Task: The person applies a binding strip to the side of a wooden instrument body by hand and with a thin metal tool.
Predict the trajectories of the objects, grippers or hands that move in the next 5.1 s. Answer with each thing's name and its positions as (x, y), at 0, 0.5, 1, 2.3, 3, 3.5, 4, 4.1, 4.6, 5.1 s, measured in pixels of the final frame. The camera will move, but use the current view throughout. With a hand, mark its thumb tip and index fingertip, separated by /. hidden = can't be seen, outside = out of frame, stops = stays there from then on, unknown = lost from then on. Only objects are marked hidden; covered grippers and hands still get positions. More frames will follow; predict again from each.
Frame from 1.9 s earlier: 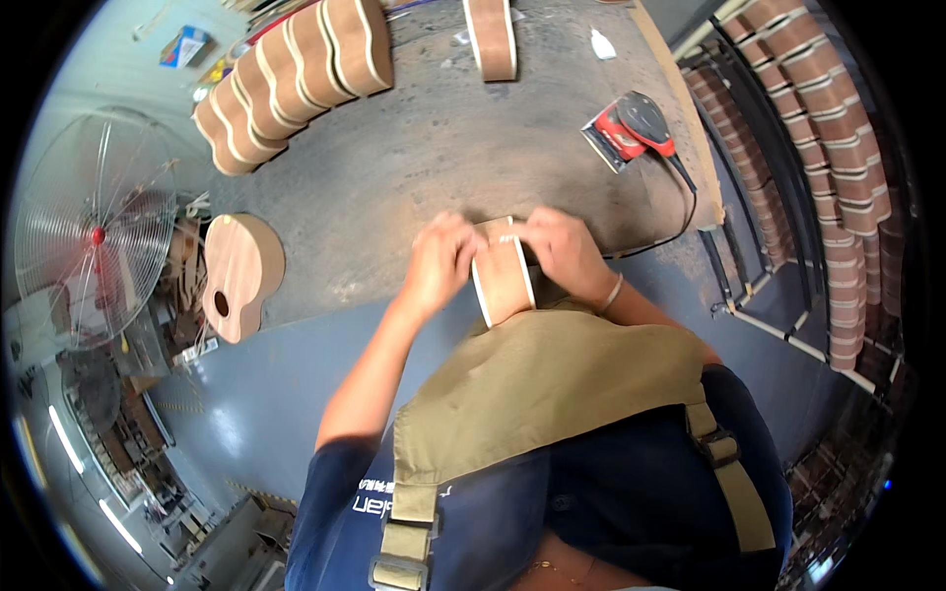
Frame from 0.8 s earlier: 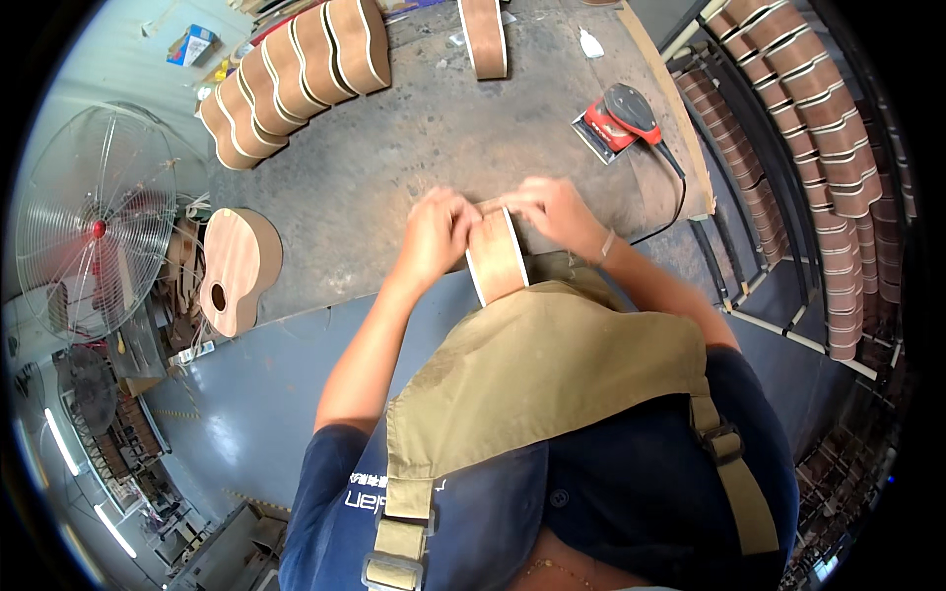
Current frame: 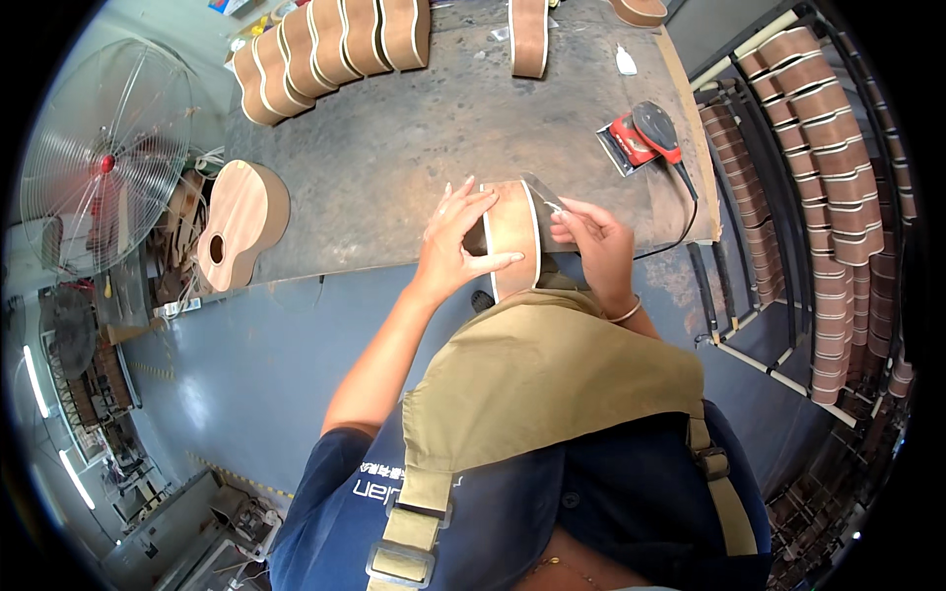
wooden ukulele body with white binding: (511, 239) (505, 216) (505, 216) (505, 216) (503, 209) (502, 208) (501, 205) (503, 202) (494, 203) (505, 205)
thin metal scraper blade: (544, 194) (478, 167) (490, 213) (494, 244) (507, 188) (506, 156) (503, 152) (507, 176) (509, 246) (511, 186)
left hand: (514, 259)/(493, 198) (457, 165)/(457, 161) (460, 226)/(473, 215) (473, 256)/(478, 253) (479, 197)/(488, 187) (481, 167)/(485, 162) (481, 159)/(481, 159) (479, 184)/(487, 179) (487, 267)/(492, 258) (482, 200)/(494, 190)
right hand: (565, 213)/(560, 198) (498, 165)/(493, 163) (526, 217)/(506, 209) (530, 256)/(512, 248) (541, 202)/(519, 189) (542, 168)/(519, 155) (536, 159)/(513, 148) (545, 184)/(522, 172) (541, 263)/(520, 251) (545, 193)/(525, 183)

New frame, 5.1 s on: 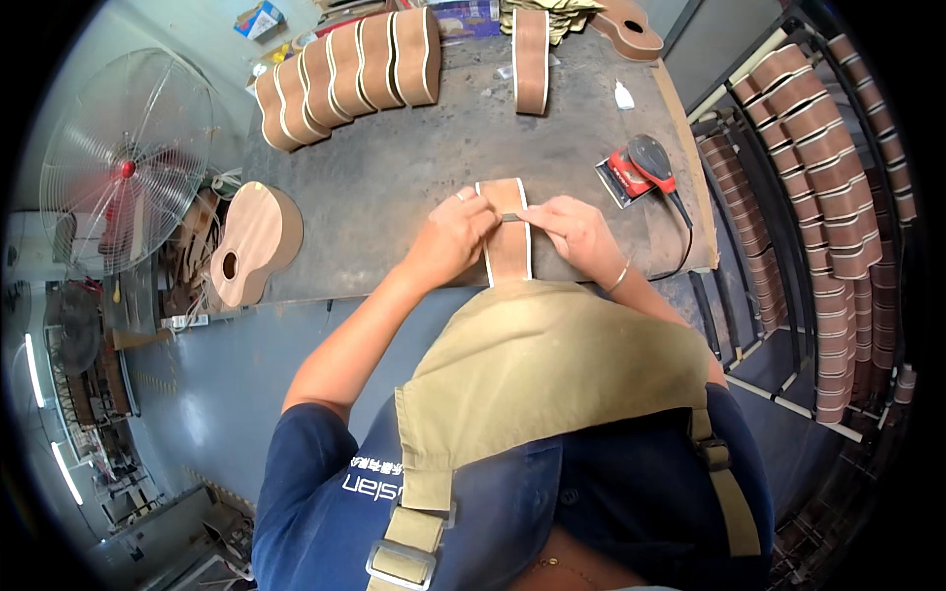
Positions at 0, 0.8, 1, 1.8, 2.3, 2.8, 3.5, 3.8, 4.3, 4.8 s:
wooden ukulele body with white binding: (506, 235) (504, 250) (483, 239) (504, 294) (502, 277) stops
thin metal scraper blade: (511, 217) (546, 241) (541, 212) (497, 247) (495, 214) (485, 236) (482, 238) (479, 232) (484, 292) (502, 210)
left hand: (484, 230)/(495, 220) (477, 210)/(490, 193) (470, 268)/(445, 234) (510, 331)/(480, 332) (493, 288)/(461, 285) (467, 244)/(471, 242) (458, 244)/(465, 241) (458, 237)/(461, 235) (470, 298)/(470, 300) (483, 214)/(487, 210)
right hand: (543, 224)/(524, 214) (569, 260)/(562, 247) (557, 236)/(553, 222) (517, 258)/(513, 252) (518, 220)/(518, 216) (501, 239)/(502, 237) (498, 238)/(495, 237) (495, 232)/(490, 230) (502, 310)/(492, 298) (515, 207)/(509, 205)

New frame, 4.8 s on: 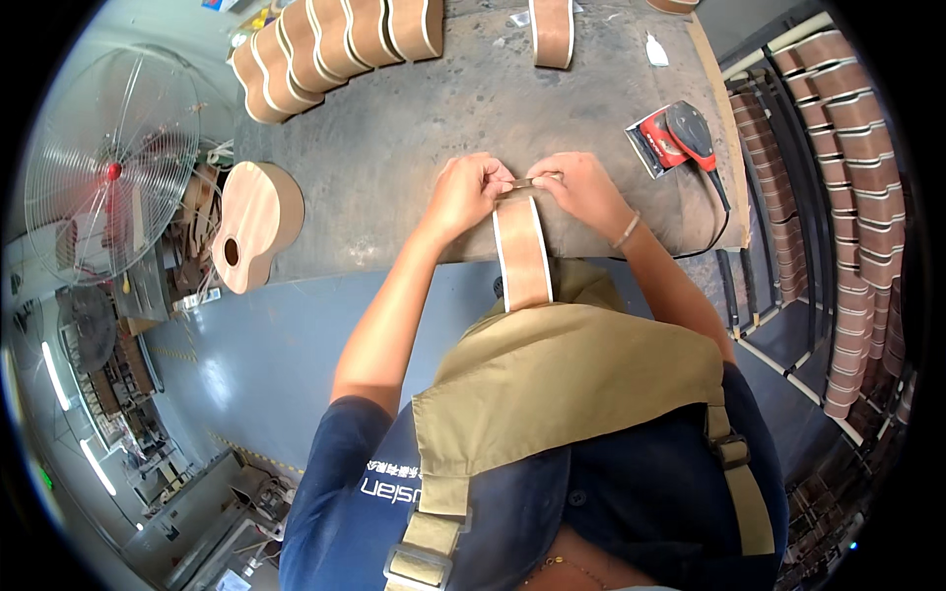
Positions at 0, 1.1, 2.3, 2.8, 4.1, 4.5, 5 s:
thin metal scraper blade: (523, 182) (520, 194) (518, 193) (518, 196) (584, 207) (561, 211) (561, 211)
left hand: (502, 185)/(506, 181) (503, 199)/(502, 198) (503, 199)/(502, 198) (504, 209)/(507, 208) (466, 271)/(485, 238) (526, 265)/(495, 226) (542, 305)/(494, 244)
right hand: (539, 179)/(532, 175) (540, 192)/(520, 190) (548, 197)/(523, 190) (553, 206)/(530, 192) (586, 230)/(580, 222) (562, 227)/(562, 220) (568, 229)/(566, 223)

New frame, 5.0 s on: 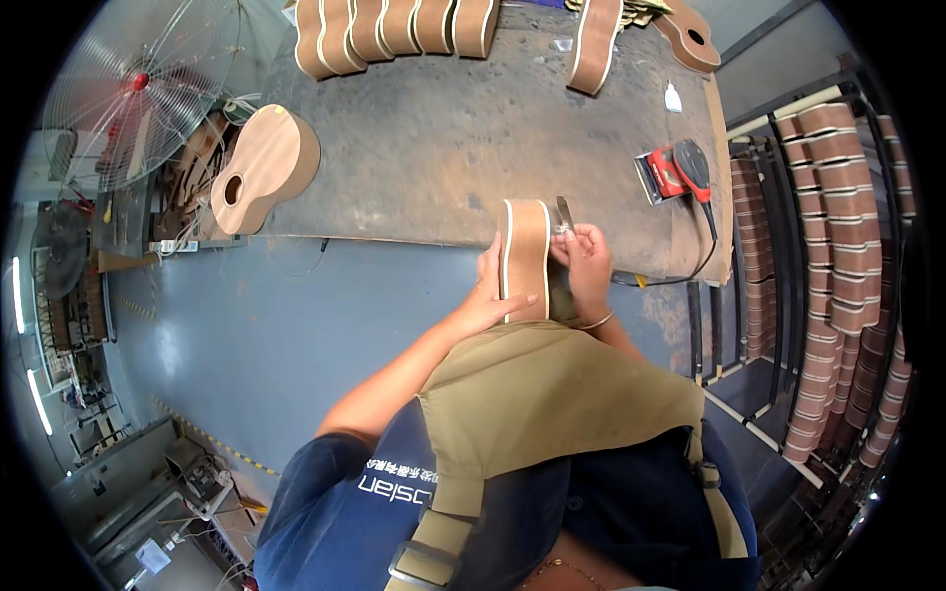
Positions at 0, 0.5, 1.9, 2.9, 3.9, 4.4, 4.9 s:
wooden ukulele body with white binding: (525, 260) (520, 235) stops
thin metal scraper blade: (565, 216) (499, 194) (500, 211) (502, 265) (528, 184) (530, 180) (519, 257)
left hand: (534, 298)/(495, 236) (484, 184)/(479, 162) (474, 215)/(488, 207) (482, 267)/(489, 266) (513, 186)/(512, 187) (512, 184)/(511, 180) (504, 252)/(508, 251)
right hand: (569, 233)/(567, 228) (522, 197)/(521, 196) (524, 218)/(514, 210) (529, 270)/(518, 264) (546, 188)/(536, 182) (548, 186)/(534, 178) (548, 263)/(531, 257)

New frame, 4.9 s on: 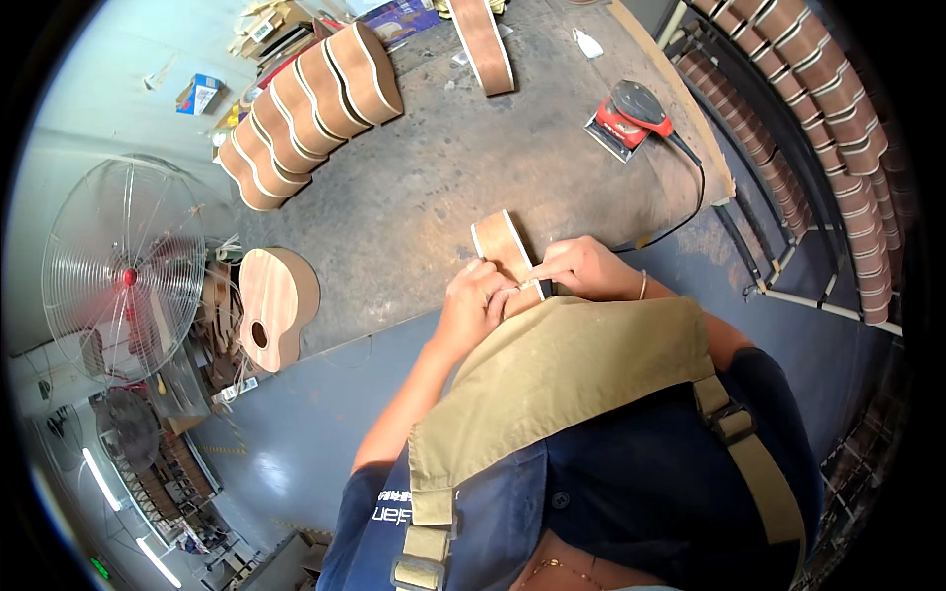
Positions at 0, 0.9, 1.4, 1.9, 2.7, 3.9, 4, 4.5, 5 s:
wooden ukulele body with white binding: (507, 262) (507, 262) (507, 262) (521, 272) (517, 267) (498, 233) stops
thin metal scraper blade: (522, 285) hidden hidden (554, 243) (483, 227) (492, 260) (495, 267) (485, 175) (501, 223)
left hand: (506, 287)/(509, 285) (525, 322)/(525, 325) (521, 313)/(522, 312) (513, 239)/(531, 225) (540, 308)/(498, 273) (469, 279)/(484, 262) (474, 287)/(489, 271) (468, 185)/(472, 179) (482, 237)/(491, 229)
right hand: (551, 276)/(533, 278) (568, 319)/(552, 313) (567, 307)/(557, 304) (583, 250)/(579, 247) (513, 229)/(511, 222) (522, 259)/(506, 252) (527, 268)/(509, 260) (499, 172)/(491, 169) (534, 228)/(510, 218)

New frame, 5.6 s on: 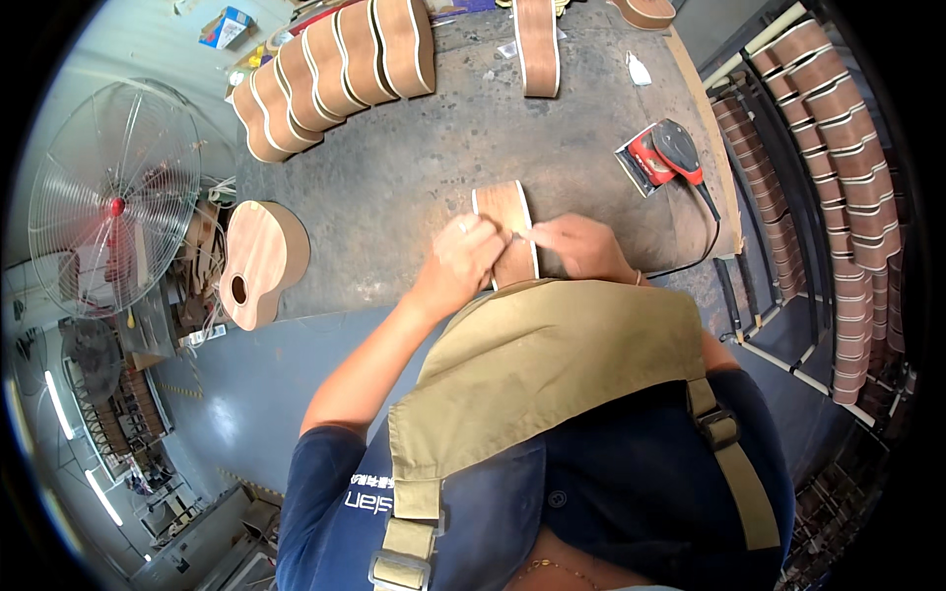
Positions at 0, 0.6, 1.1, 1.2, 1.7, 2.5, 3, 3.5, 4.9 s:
thin metal scraper blade: (520, 236) (619, 221) (624, 246) (607, 235) (471, 174) (544, 280) (510, 184) (560, 239) (498, 348)
left hand: (498, 246)/(505, 240) (511, 264)/(551, 244) (475, 229)/(462, 233) (478, 231)/(443, 224) (483, 212)/(462, 176) (479, 202)/(455, 172) (481, 252)/(462, 208) (482, 251)/(470, 207) (495, 250)/(470, 208)
right hand: (547, 249)/(527, 232) (617, 243)/(617, 225) (624, 246)/(616, 242) (607, 234)/(599, 228) (483, 170)/(474, 169) (549, 282)/(543, 271) (517, 186)/(508, 186) (565, 240)/(555, 235) (518, 344)/(510, 339)

